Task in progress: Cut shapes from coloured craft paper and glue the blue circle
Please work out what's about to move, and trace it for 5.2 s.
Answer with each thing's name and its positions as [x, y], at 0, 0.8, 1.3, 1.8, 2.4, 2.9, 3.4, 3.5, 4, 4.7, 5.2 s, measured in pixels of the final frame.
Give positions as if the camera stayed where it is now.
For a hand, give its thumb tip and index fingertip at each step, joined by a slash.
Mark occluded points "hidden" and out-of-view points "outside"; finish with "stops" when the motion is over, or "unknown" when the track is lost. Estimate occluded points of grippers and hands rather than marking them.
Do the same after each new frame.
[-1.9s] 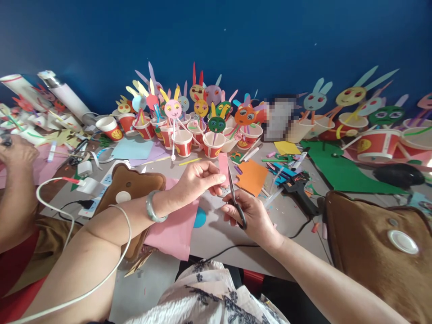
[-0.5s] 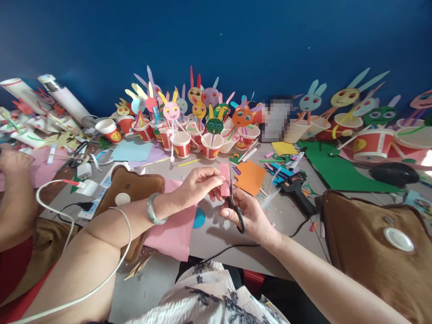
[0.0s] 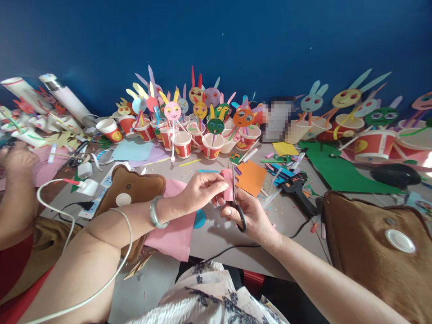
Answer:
black-handled scissors: [234, 199] [235, 197] [253, 189] [258, 187] [255, 187] [246, 196] stops
small pink paper piece: [228, 184] [229, 184] [228, 186] [233, 196] [226, 194] [221, 176] [222, 181] [222, 181] [222, 182] stops
left hand: [228, 183]/[226, 195] [233, 182]/[226, 198] [233, 187]/[225, 198] [239, 208]/[227, 208] [237, 191]/[225, 196] [221, 173]/[217, 178] [225, 179]/[219, 184] stops
right hand: [221, 208]/[227, 205] [222, 204]/[226, 205] [233, 196]/[241, 188] [237, 190]/[246, 182] [232, 194]/[243, 184] [229, 202]/[237, 196] [228, 208]/[236, 200] [228, 209]/[236, 200] [227, 209]/[236, 202] [227, 209]/[236, 203] [229, 202]/[239, 199]

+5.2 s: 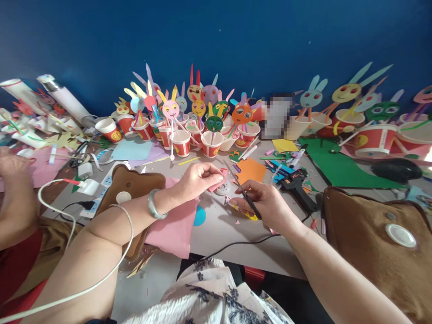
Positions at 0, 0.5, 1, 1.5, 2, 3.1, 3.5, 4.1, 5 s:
black-handled scissors: [244, 193] [247, 185] [260, 180] [254, 185] [249, 187] [234, 199] stops
small pink paper piece: [218, 180] [227, 187] [230, 186] [229, 185] [216, 162] stops
left hand: [225, 177]/[219, 182] [237, 195]/[236, 180] [238, 194]/[226, 192] [236, 188]/[232, 190] [216, 162]/[211, 168] [212, 160]/[208, 166] stops
right hand: [228, 200]/[238, 196] [230, 198]/[237, 184] [237, 187]/[246, 178] [231, 193]/[241, 182] [241, 200]/[234, 190] [229, 216]/[223, 206] stops

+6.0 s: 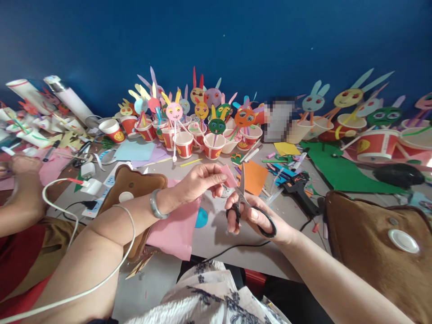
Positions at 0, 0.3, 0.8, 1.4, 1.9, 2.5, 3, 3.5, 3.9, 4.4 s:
black-handled scissors: [242, 199] [243, 199] [242, 198] [242, 198] [242, 198] [244, 198] [256, 190] [264, 187] [256, 190] [256, 190]
small pink paper piece: [229, 176] [229, 176] [228, 176] [228, 175] [229, 176] [230, 179] [232, 189] [234, 196] [232, 189] [235, 191]
left hand: [235, 174]/[229, 184] [234, 174]/[228, 183] [234, 172]/[226, 182] [232, 171]/[224, 180] [235, 175]/[226, 183] [236, 177]/[228, 184] [234, 187]/[229, 191] [244, 199]/[228, 200] [238, 203]/[229, 202] [235, 193]/[230, 197]
right hand: [249, 212]/[227, 208] [250, 209]/[228, 209] [252, 208]/[230, 208] [247, 207]/[230, 210] [246, 207]/[230, 210] [247, 206]/[233, 210] [232, 200]/[243, 186] [241, 191]/[252, 181] [236, 199]/[244, 186] [232, 203]/[243, 186]

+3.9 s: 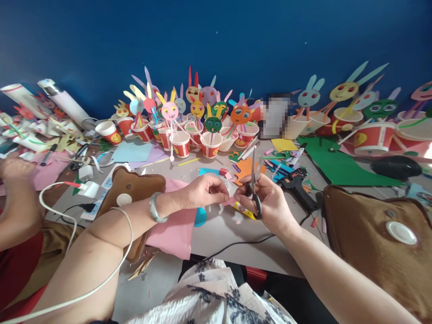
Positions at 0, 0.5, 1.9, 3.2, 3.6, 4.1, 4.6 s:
black-handled scissors: [253, 187] [253, 187] [234, 199] [233, 196] [233, 195] [234, 195] [253, 186]
small pink paper piece: [229, 187] [232, 189] [222, 171] [223, 173] [223, 172] [223, 173] [225, 176]
left hand: [236, 201]/[227, 200] [232, 191]/[227, 194] [229, 175]/[221, 183] [228, 178]/[224, 184] [228, 177]/[221, 183] [228, 178]/[222, 184] [230, 181]/[225, 187]
right hand: [233, 197]/[241, 183] [229, 200]/[240, 183] [221, 209]/[223, 195] [221, 206]/[226, 201] [221, 205]/[226, 202] [221, 205]/[226, 204] [234, 191]/[242, 186]

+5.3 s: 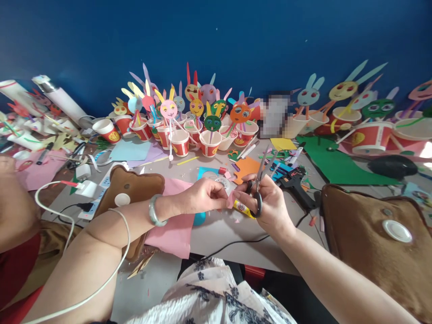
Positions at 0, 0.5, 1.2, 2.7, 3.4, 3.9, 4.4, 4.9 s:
black-handled scissors: [257, 187] [255, 186] [235, 198] [234, 196] stops
small pink paper piece: [230, 199] [229, 196] [225, 180] stops
left hand: [240, 208]/[227, 207] [242, 198]/[229, 204] [232, 176]/[223, 186] [227, 177]/[223, 185] stops
right hand: [234, 191]/[245, 181] [234, 190]/[244, 181] [221, 207]/[222, 194] [222, 208]/[226, 198] [220, 206]/[224, 198] stops

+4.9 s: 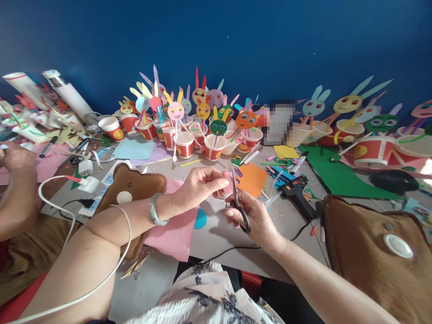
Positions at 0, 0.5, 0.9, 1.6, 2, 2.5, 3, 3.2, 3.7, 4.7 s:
black-handled scissors: [237, 198] [237, 198] [239, 199] [244, 199] [247, 200] [267, 193] [266, 204] [264, 205] [256, 195] [242, 204]
small pink paper piece: [227, 184] [226, 184] [225, 183] [226, 183] [226, 184] [231, 188] [236, 231] [235, 234] [236, 199] [231, 187]
left hand: [232, 179]/[227, 190] [232, 179]/[226, 189] [232, 180]/[225, 188] [228, 182]/[222, 186] [229, 184]/[222, 186] [238, 186]/[230, 193] [253, 229]/[233, 236] [253, 233]/[235, 235] [240, 207]/[230, 207] [236, 185]/[227, 191]
right hand: [224, 208]/[228, 204] [225, 209]/[229, 205] [227, 210]/[231, 204] [230, 212]/[236, 205] [234, 213]/[241, 206] [244, 197]/[251, 186] [244, 221]/[240, 198] [242, 225]/[240, 203] [237, 208]/[242, 188] [233, 215]/[228, 199]

